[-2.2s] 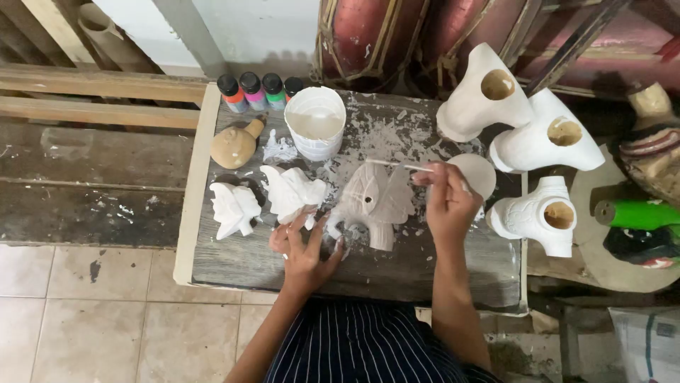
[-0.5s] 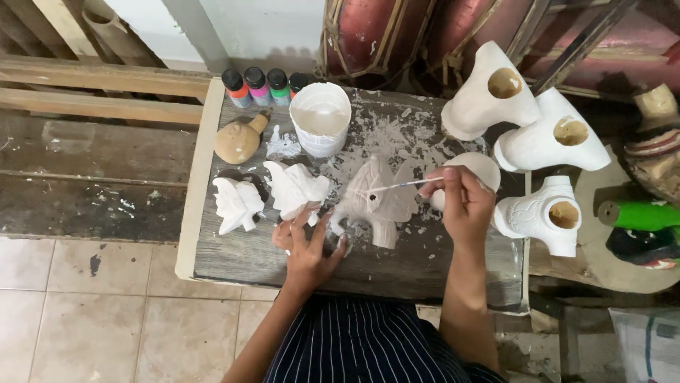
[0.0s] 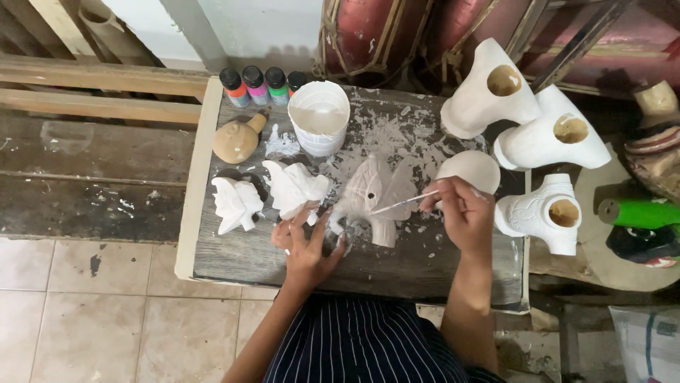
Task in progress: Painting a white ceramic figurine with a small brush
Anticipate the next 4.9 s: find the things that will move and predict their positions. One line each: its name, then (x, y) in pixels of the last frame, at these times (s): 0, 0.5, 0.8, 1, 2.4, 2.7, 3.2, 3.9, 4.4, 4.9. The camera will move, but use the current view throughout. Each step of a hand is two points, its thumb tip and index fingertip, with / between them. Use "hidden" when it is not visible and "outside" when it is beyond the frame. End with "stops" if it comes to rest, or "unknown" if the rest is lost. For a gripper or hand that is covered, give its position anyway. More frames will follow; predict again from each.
small thin paintbrush: (411, 199) (435, 187) (439, 183) (436, 185) (439, 192) (434, 208) (437, 199) (440, 210) (439, 199) (425, 204)
right hand: (441, 182)/(425, 194) (489, 185)/(465, 193) (496, 189)/(469, 192) (484, 190)/(460, 194) (492, 192)/(469, 194) (482, 197)/(460, 207) (493, 198)/(472, 201) (495, 198)/(473, 206) (494, 201)/(470, 205) (477, 199)/(454, 206)

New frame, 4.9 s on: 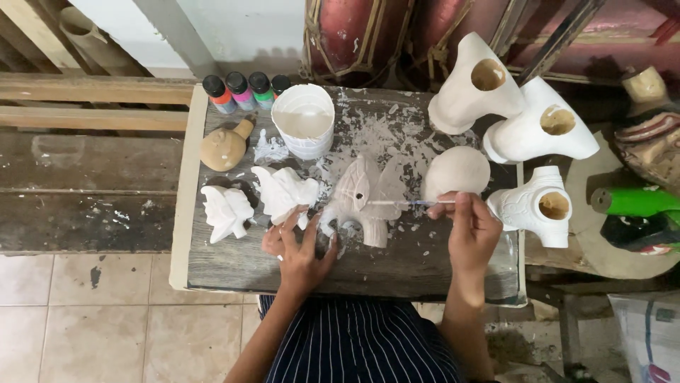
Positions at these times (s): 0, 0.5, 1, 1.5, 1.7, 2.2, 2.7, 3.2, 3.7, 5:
small thin paintbrush: (414, 202) (395, 179) (393, 197) (395, 212) (397, 214) (394, 219) (389, 222) (386, 227) (385, 232) (378, 219)
right hand: (466, 195)/(444, 203) (428, 177)/(409, 183) (421, 176)/(407, 190) (413, 194)/(404, 208) (428, 204)/(413, 215) (419, 213)/(405, 222) (408, 207)/(399, 221) (403, 218)/(394, 229) (397, 223)/(391, 236) (406, 215)/(390, 218)

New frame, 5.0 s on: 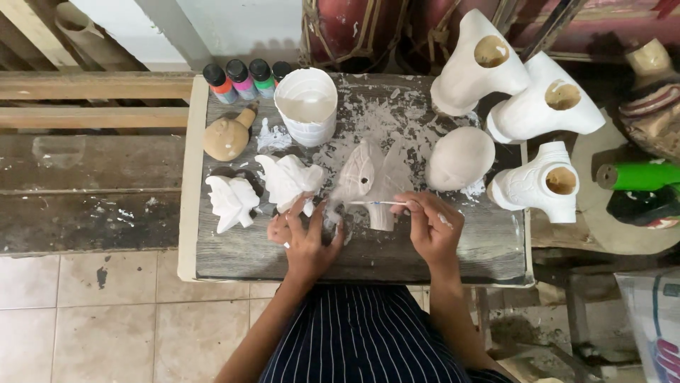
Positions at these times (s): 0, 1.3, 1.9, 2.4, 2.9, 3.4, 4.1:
small thin paintbrush: (385, 202) (366, 192) (413, 212) (418, 223) (422, 219) (426, 206) (420, 221)
left hand: (339, 219)/(326, 204) (339, 221)/(321, 204) (347, 239)/(337, 218) (352, 239)/(347, 218) (365, 239)/(346, 212) (380, 241)/(352, 203) (377, 231)/(346, 203)
right hand: (412, 197)/(396, 201) (388, 182)/(378, 192) (466, 215)/(439, 220) (452, 212)/(432, 223) (455, 206)/(435, 218) (472, 205)/(447, 210) (474, 204)/(454, 214)

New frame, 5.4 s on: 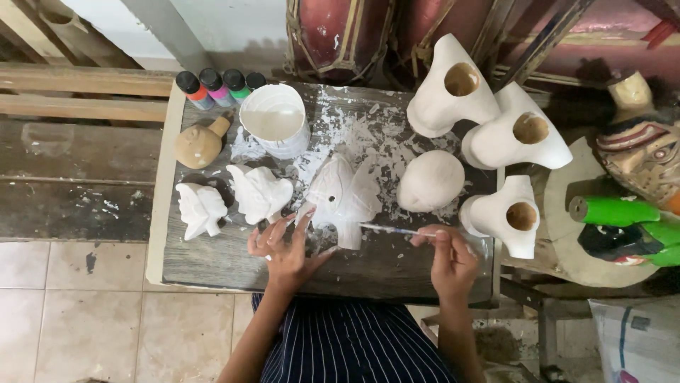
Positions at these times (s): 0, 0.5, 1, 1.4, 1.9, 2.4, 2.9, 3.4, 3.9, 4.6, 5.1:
small thin paintbrush: (402, 231) (398, 234) (369, 231) (390, 237) (389, 239) (394, 248) (393, 248) (393, 247) (390, 249) (380, 245) (377, 234)
right hand: (441, 230)/(421, 233) (433, 242)/(418, 237) (399, 253)/(385, 244) (425, 256)/(410, 248) (419, 260)/(406, 250) (431, 266)/(413, 259) (435, 254)/(413, 252) (436, 244)/(416, 247) (432, 241)/(413, 248) (418, 237)/(399, 243) (412, 235)/(393, 240)

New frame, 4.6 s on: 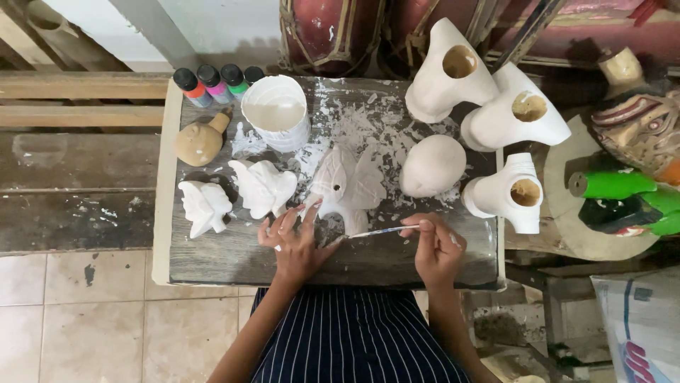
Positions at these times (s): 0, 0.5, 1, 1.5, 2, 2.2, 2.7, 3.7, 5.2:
small thin paintbrush: (389, 230) (386, 218) (400, 226) (402, 228) (403, 228) (405, 224) (395, 227) (389, 230) (385, 167)
right hand: (426, 218)/(407, 226) (421, 217)/(401, 223) (443, 217)/(421, 224) (452, 216)/(431, 224) (456, 216)/(435, 223) (451, 212)/(428, 222) (437, 209)/(418, 222) (425, 209)/(408, 221) (434, 168)/(411, 171)

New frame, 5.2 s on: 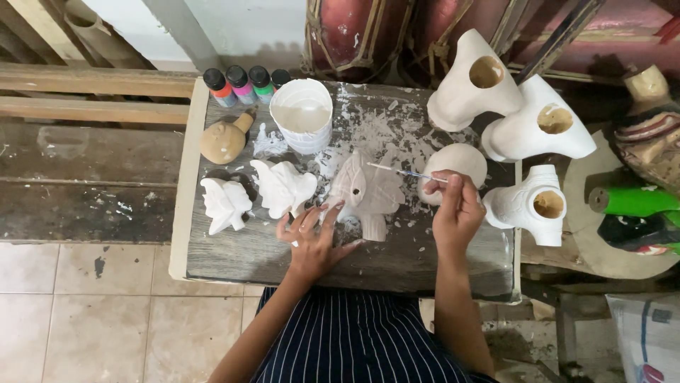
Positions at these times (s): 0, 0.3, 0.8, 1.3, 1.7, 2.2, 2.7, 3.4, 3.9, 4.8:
small thin paintbrush: (409, 173) (405, 177) (408, 173) (409, 195) (407, 166) (411, 204) (409, 176) (401, 171) (410, 193) (402, 169)
right hand: (459, 177)/(435, 178) (446, 177)/(424, 181) (457, 175)/(435, 177) (456, 191)/(432, 198) (448, 168)/(427, 169) (460, 202)/(436, 207) (449, 178)/(428, 183) (442, 173)/(422, 174) (463, 196)/(440, 197) (443, 179)/(424, 177)

